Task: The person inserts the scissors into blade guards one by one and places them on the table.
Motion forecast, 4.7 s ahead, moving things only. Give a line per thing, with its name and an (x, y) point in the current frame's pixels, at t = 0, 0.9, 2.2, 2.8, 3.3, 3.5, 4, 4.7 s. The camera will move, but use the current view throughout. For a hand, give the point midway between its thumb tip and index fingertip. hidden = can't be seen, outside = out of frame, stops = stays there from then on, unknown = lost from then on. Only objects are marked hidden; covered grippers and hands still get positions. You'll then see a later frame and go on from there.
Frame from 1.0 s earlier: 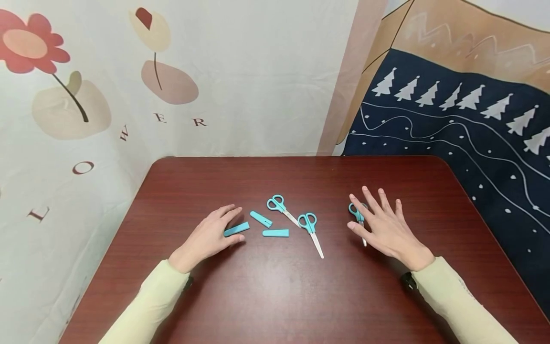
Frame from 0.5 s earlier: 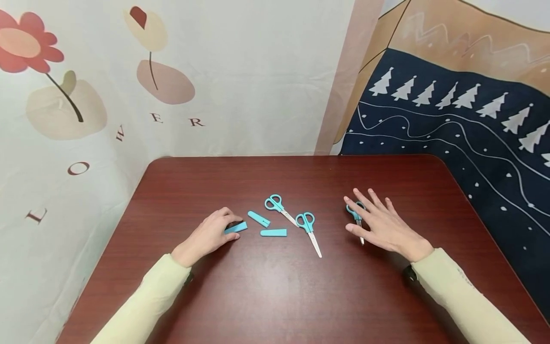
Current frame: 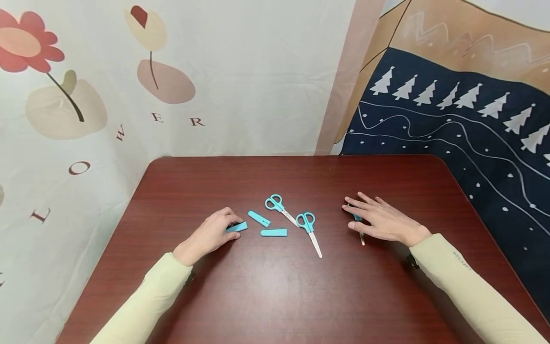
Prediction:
turquoise-handled scissors: (358, 220) (358, 223) (356, 220) (344, 222) (333, 222) (330, 222) (321, 224) (310, 229)
turquoise blade guard: (235, 228) (235, 228) (237, 229) (240, 226) (247, 227) (251, 226) (260, 228) (266, 229)
left hand: (233, 231) (232, 230) (231, 232) (235, 229) (246, 229) (250, 229) (258, 230) (264, 232)
right hand: (339, 217) (354, 227) (351, 225) (338, 227) (328, 227) (324, 227) (315, 229) (305, 234)

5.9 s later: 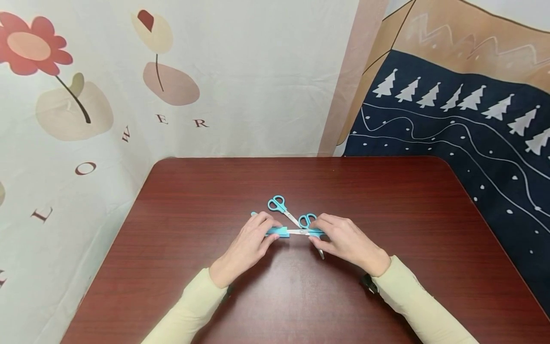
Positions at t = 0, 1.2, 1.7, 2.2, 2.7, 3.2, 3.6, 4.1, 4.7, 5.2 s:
turquoise blade guard: (274, 231) (280, 231) (282, 232) (281, 229) (281, 229) (284, 229) stops
left hand: (273, 234) (278, 234) (279, 235) (279, 233) (279, 232) (282, 232) stops

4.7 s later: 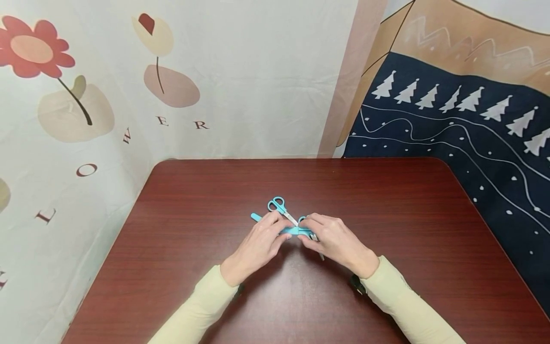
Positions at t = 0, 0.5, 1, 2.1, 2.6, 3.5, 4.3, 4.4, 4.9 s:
turquoise-handled scissors: (299, 231) (299, 231) (298, 231) (286, 226) (263, 208) (244, 195) stops
turquoise blade guard: (287, 231) (286, 231) (286, 231) (273, 227) (249, 209) (234, 195) stops
left hand: (285, 233) (284, 232) (285, 233) (269, 229) (245, 211) (231, 196) (232, 194) (233, 195) (235, 206)
right hand: (292, 234) (292, 234) (292, 234) (301, 224) (319, 219) unknown

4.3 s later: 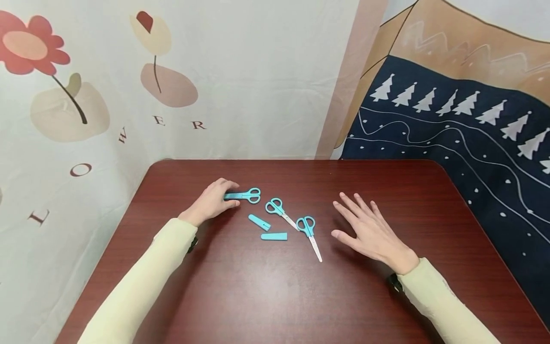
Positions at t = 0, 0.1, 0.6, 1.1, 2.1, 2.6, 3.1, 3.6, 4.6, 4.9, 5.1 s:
turquoise-handled scissors: (310, 237) (310, 237) (310, 237) (310, 237) (311, 238) (321, 245) (328, 245) (333, 243) (334, 237) stops
turquoise blade guard: (274, 236) (274, 236) (274, 236) (274, 236) (274, 236) (274, 236) (274, 236) (274, 236) (273, 249) stops
left hand: (230, 195) (231, 196) (233, 207) (234, 218) (236, 221) (245, 229) (268, 241) (274, 242) (267, 254) stops
right hand: (326, 219) (324, 219) (308, 230) (297, 242) (305, 241) (316, 248) (324, 248) (328, 247) (329, 241) stops

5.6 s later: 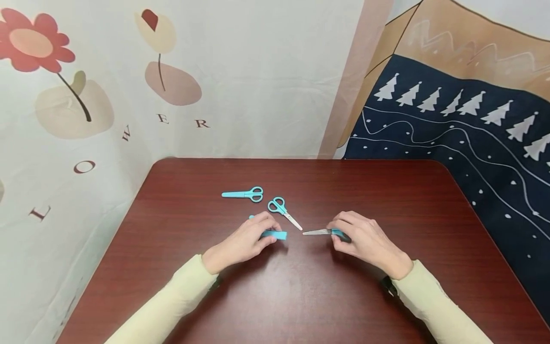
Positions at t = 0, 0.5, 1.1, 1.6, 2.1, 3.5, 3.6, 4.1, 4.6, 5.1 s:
turquoise-handled scissors: (331, 231) (319, 228) (315, 231) (313, 231) (309, 230) (303, 231) stops
right hand: (323, 234) (314, 233) (309, 236) (307, 236) (304, 235) (297, 234) stops

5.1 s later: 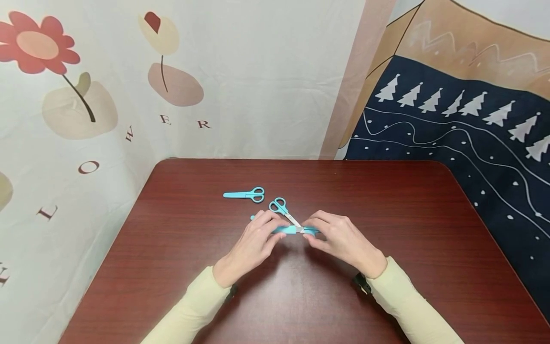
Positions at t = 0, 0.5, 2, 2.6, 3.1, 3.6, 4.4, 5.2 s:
right hand: (297, 234) (296, 233) (295, 234) (294, 230) (298, 226) stops

